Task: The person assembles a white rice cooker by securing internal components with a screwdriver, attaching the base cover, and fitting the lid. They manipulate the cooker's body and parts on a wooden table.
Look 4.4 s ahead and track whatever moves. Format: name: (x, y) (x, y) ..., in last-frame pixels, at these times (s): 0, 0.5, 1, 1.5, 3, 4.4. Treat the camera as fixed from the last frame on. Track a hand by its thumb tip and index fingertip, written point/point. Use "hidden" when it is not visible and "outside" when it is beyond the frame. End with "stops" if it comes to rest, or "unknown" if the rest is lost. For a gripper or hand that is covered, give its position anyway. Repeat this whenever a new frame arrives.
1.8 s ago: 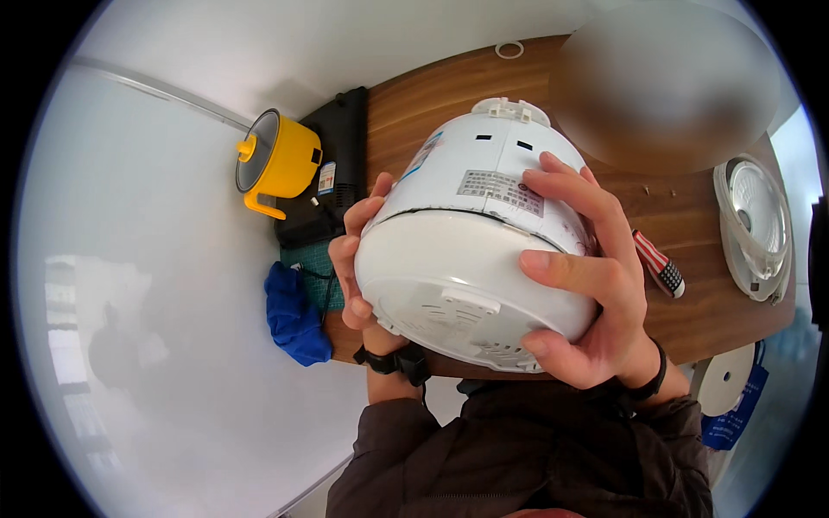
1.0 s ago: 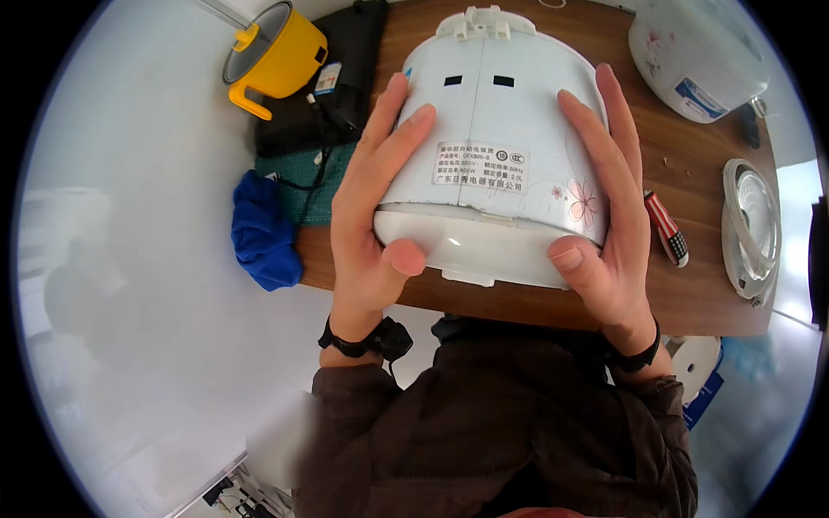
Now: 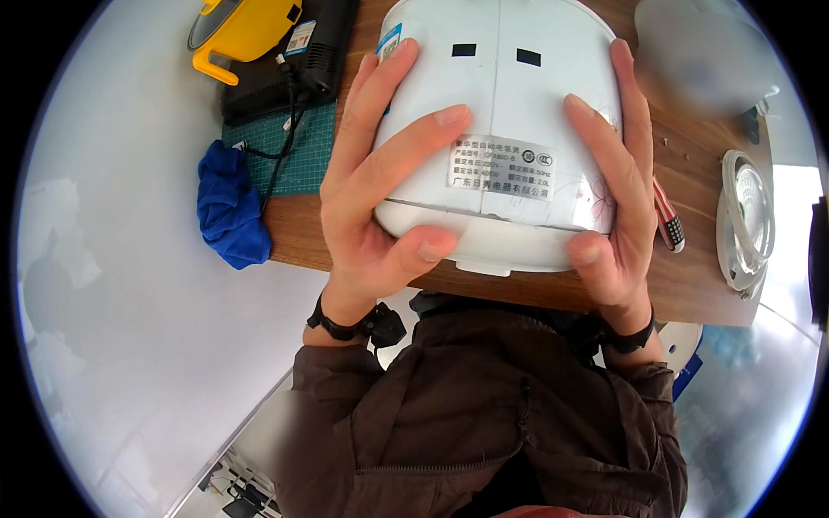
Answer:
white rice cooker body: (495, 129) (499, 125) (497, 113) (512, 123) (603, 111) (606, 134)
left hand: (456, 253)/(454, 115) (420, 277)/(371, 101) (398, 232)/(341, 118) (397, 248)/(340, 144) (557, 202)/(455, 14) (517, 203)/(547, 25)
right hand: (587, 264)/(569, 103) (645, 152)/(609, 68) (598, 20)/(556, 33) (597, 13)/(544, 19) unknown

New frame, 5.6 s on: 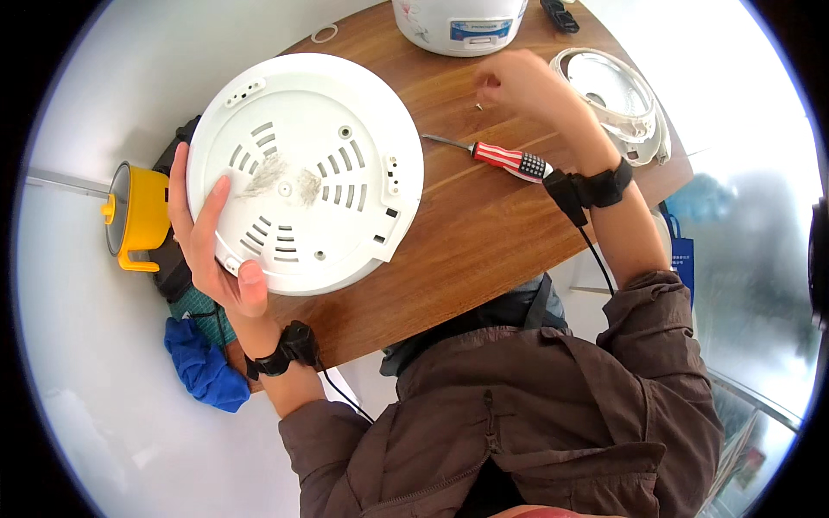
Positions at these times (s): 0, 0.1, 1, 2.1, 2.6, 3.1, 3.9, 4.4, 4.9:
white rice cooker body: (306, 175) (301, 180) (300, 186) (293, 198) (295, 197) (293, 198) (298, 195) (307, 182) (307, 181)
flag-patterned screwdriver: (499, 155) (499, 155) (499, 155) (499, 155) (499, 155) (499, 155) (516, 160) (637, 63) outside
small metal screw: (479, 106) (471, 101) (314, 129) (335, 117) (336, 121) (345, 118) (349, 112) stops
left hand: (250, 265)/(222, 170) (252, 267)/(223, 173) (255, 239)/(246, 172) (252, 240)/(254, 169) (261, 232)/(253, 176) (256, 240)/(256, 170) (258, 232)/(251, 178) (301, 193)/(289, 124) (324, 200)/(313, 141)
right hand: (484, 86)/(480, 80) (477, 100)/(476, 93) (350, 109)/(339, 106) (365, 110)/(351, 106) (366, 112)/(349, 112) (383, 105)/(351, 113) (532, 179)/(536, 151) (747, 95)/(733, 38) unknown

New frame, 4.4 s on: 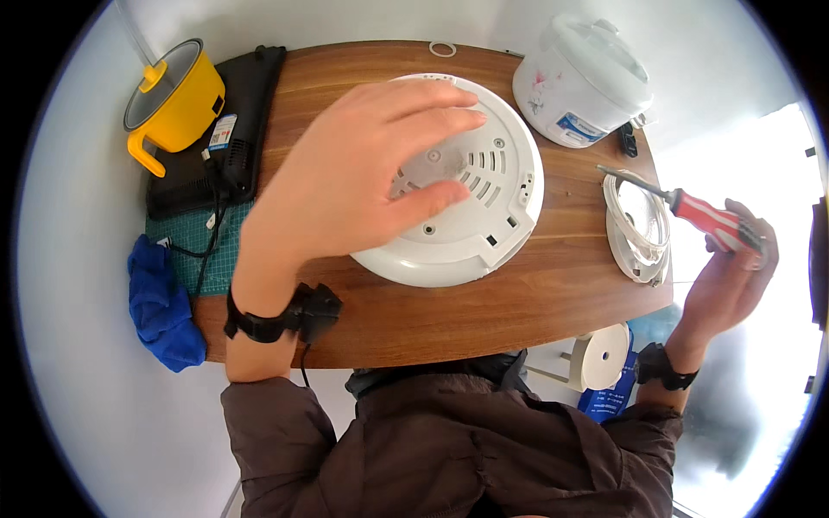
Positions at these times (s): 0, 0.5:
flag-patterned screwdriver: (697, 214) (628, 101)
left hand: (436, 187)/(472, 124) (445, 205)/(472, 149)
right hand: (750, 250)/(756, 214) (704, 89)/(710, 46)

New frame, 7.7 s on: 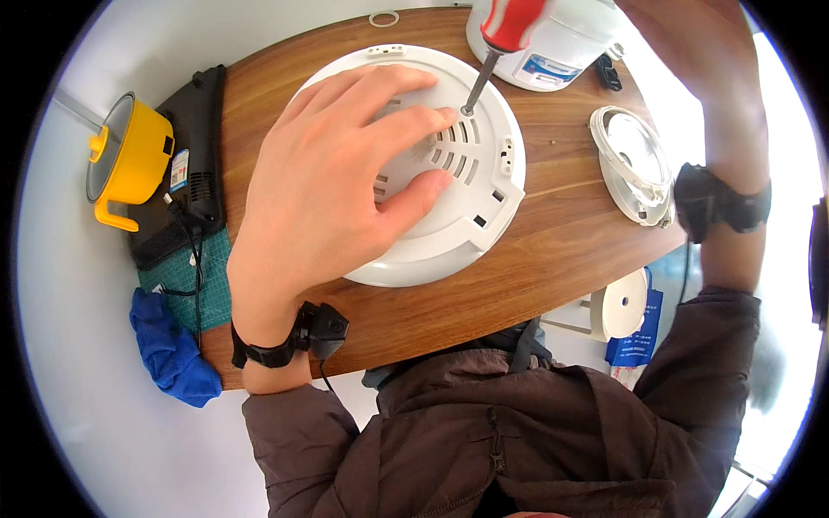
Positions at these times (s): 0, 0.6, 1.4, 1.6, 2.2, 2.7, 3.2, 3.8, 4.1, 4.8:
white rice cooker body: (427, 168) (422, 164) (423, 161) (418, 164) (423, 167) (419, 189) (426, 174) (377, 160) (384, 172) (405, 157)
flag-patterned screwdriver: (508, 28) (636, 6) (586, 60) (684, 7) (723, 30) hidden hidden (536, 227) (531, 237) (574, 253)
small metal screw: (466, 111) (522, 101) (510, 101) (532, 101) (558, 103) hidden hidden hidden hidden hidden
left hand: (417, 171)/(439, 119) (412, 177)/(439, 124) (425, 169)/(447, 122) (413, 167)/(439, 118) (406, 166)/(441, 117) (405, 155)/(422, 114) (387, 157)/(413, 118) (224, 170)/(259, 142) (253, 187)/(275, 154) (273, 172)/(309, 141)

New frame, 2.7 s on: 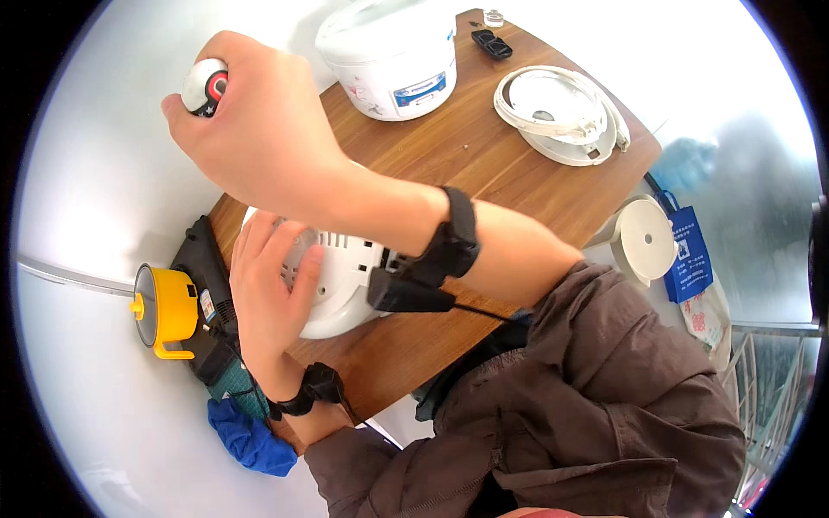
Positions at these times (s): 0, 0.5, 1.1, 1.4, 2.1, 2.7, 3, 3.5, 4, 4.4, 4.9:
white rice cooker body: (330, 269) (330, 257) (319, 253) (326, 259) (320, 249) (322, 232) (299, 217) (303, 220) (297, 246) (292, 229) (295, 213)
flag-patterned screwdriver: (207, 88) (100, 224) (461, 239) (457, 251) (423, 267) (399, 264) (367, 186) (459, 211) (431, 220) (428, 227) (428, 244)
left hand: (310, 253)/(305, 221) (300, 260)/(299, 229) (226, 304)/(244, 274) (247, 307)/(257, 278) (257, 292)/(277, 257) (270, 268)/(277, 249) (242, 289)/(252, 257) (247, 287)/(255, 254) (267, 313)/(266, 295) (261, 304)/(260, 288) (252, 280)/(255, 253)
right hand: (169, 124)/(202, 103) (133, 173)/(150, 84) (406, 210)/(405, 218) (407, 211)/(407, 225) (421, 254)/(385, 261) (400, 237)/(356, 247) (365, 182)/(335, 159) (391, 257)/(399, 239) (401, 267)/(396, 244) (400, 269)/(396, 242) (399, 212)/(407, 200)

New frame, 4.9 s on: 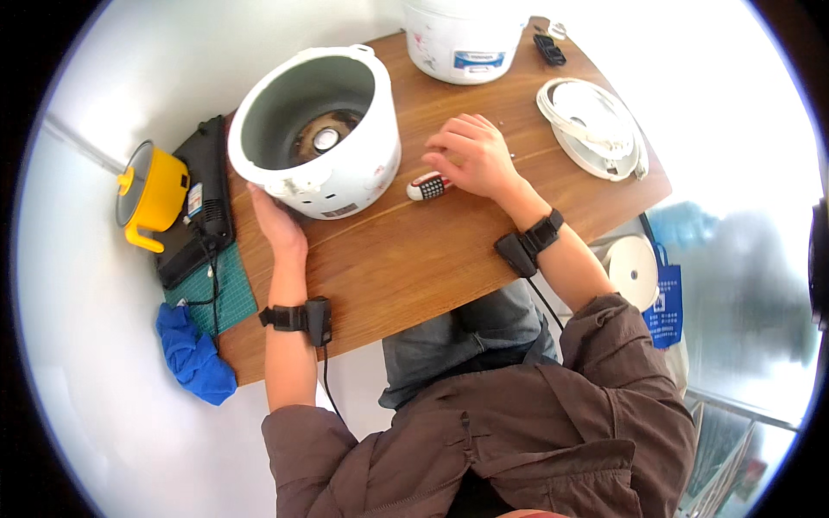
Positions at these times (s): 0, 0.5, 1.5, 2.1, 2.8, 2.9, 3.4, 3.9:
white rice cooker body: (316, 133) (312, 146) (329, 138) (357, 124) (343, 128) (342, 127) (355, 115) (353, 116)
left hand: (250, 185)/(261, 162) (258, 178)/(271, 150) (268, 181)/(288, 152) (384, 201)/(301, 144) (356, 198)/(303, 141) (337, 193)/(297, 149) (303, 195)/(279, 168) (300, 199)/(279, 169)
right hand: (425, 157)/(435, 149) (474, 118)/(472, 124) (472, 121)/(465, 125) (487, 124)/(470, 110) (480, 136)/(479, 117) (456, 137)/(454, 113) (455, 126)/(455, 113) (577, 139)/(582, 121)

